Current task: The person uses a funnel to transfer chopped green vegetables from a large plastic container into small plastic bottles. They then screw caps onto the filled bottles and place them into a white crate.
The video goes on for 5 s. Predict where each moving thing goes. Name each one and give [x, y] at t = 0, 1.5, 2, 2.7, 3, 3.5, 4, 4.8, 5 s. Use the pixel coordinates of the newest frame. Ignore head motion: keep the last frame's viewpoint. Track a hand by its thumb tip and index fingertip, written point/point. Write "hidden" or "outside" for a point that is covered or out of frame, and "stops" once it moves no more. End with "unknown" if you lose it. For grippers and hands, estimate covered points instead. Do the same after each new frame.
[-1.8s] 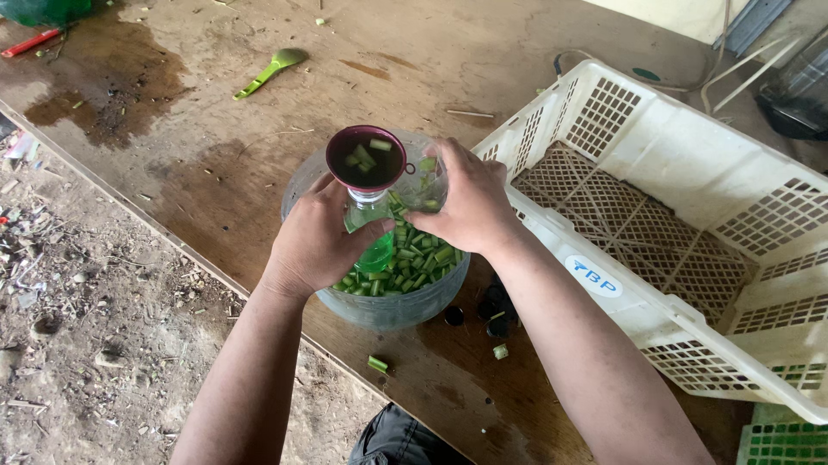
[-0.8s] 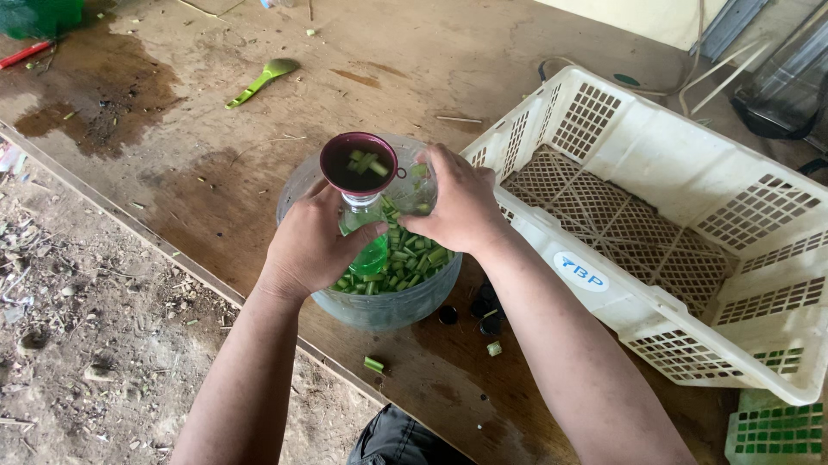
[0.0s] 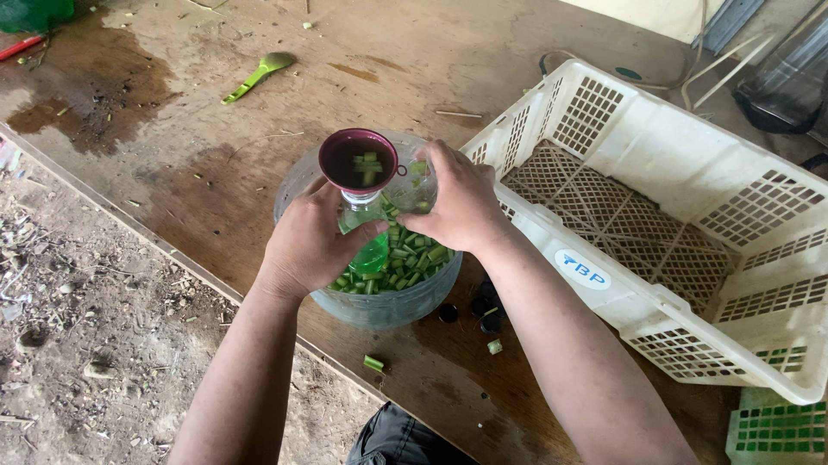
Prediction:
clear plastic cup: [414, 186] [414, 113] [409, 115] [417, 116] [434, 134] [413, 168] [409, 170] stops
left hand: [386, 227]/[361, 174] [386, 230]/[368, 180] [387, 231]/[370, 182] [388, 235]/[369, 187] stops
right hand: [402, 220]/[422, 153] [421, 136]/[384, 71] [430, 99]/[380, 81] [405, 134]/[415, 55] [397, 170]/[444, 97] [395, 202]/[422, 131] [398, 206]/[422, 141] [401, 208]/[421, 141] [401, 213]/[422, 143]

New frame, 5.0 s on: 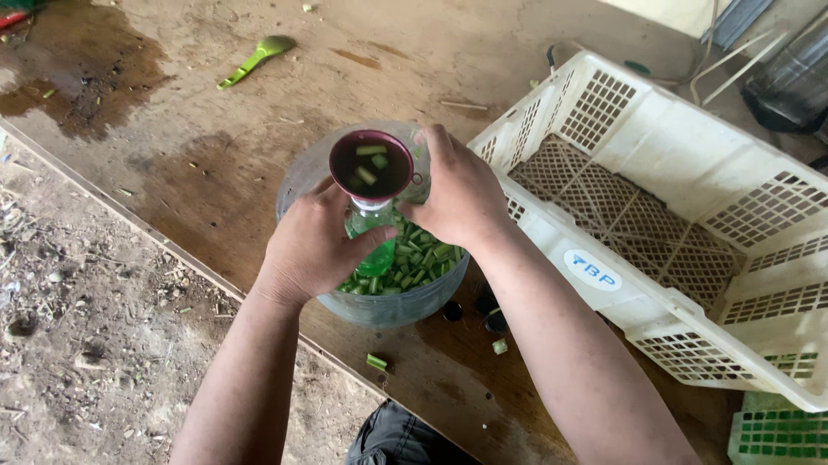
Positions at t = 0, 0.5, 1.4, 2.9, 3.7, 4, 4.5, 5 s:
maroon funnel: [371, 164] [372, 164] [357, 161] [361, 177] stops
left hand: [394, 233]/[374, 183] [391, 232]/[375, 182] [381, 232]/[358, 182] [386, 239]/[358, 190] [386, 240]/[363, 192] [385, 240]/[359, 194] stops

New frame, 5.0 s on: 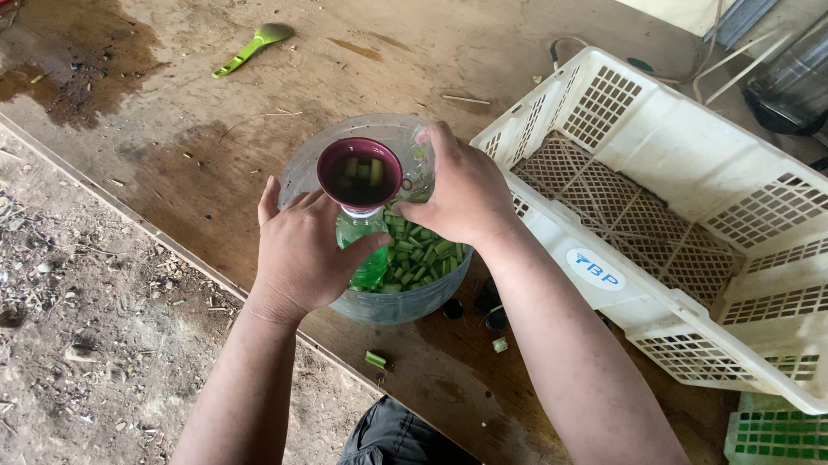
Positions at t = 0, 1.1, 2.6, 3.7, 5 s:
clear plastic cup: [411, 164] [412, 165] [441, 142] [449, 104] [438, 98]
right hand: [401, 210]/[427, 132] [400, 210]/[427, 135] [404, 172]/[450, 105] [434, 114]/[398, 90] [418, 111]/[378, 84]

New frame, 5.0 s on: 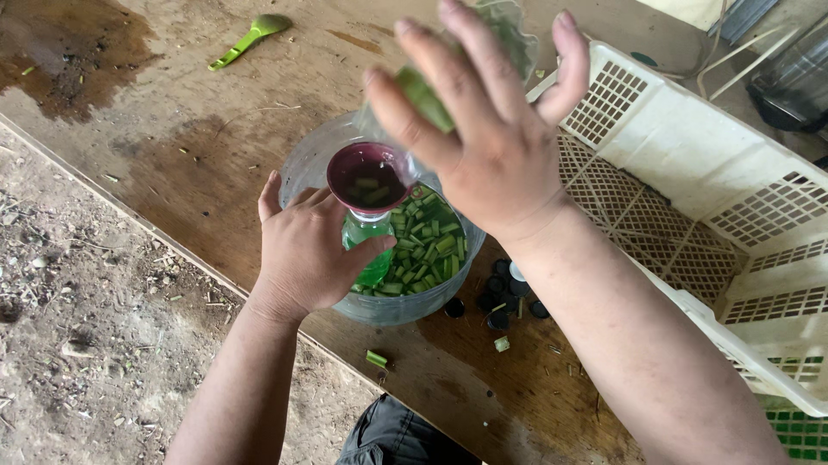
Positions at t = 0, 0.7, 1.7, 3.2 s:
small green plastic bottle: [369, 248] [361, 226] [348, 224] [359, 249]
maroon funnel: [369, 177] [374, 179] [382, 190] [361, 191]
clear plastic cup: [444, 90] [405, 135] hidden [403, 128]
left hand: [392, 240]/[363, 197] [385, 229]/[357, 176] [373, 226]/[345, 189] [381, 240]/[363, 200]
right hand: [422, 104]/[381, 75] [384, 187]/[405, 123] [367, 219]/[353, 211] [416, 153]/[380, 83]

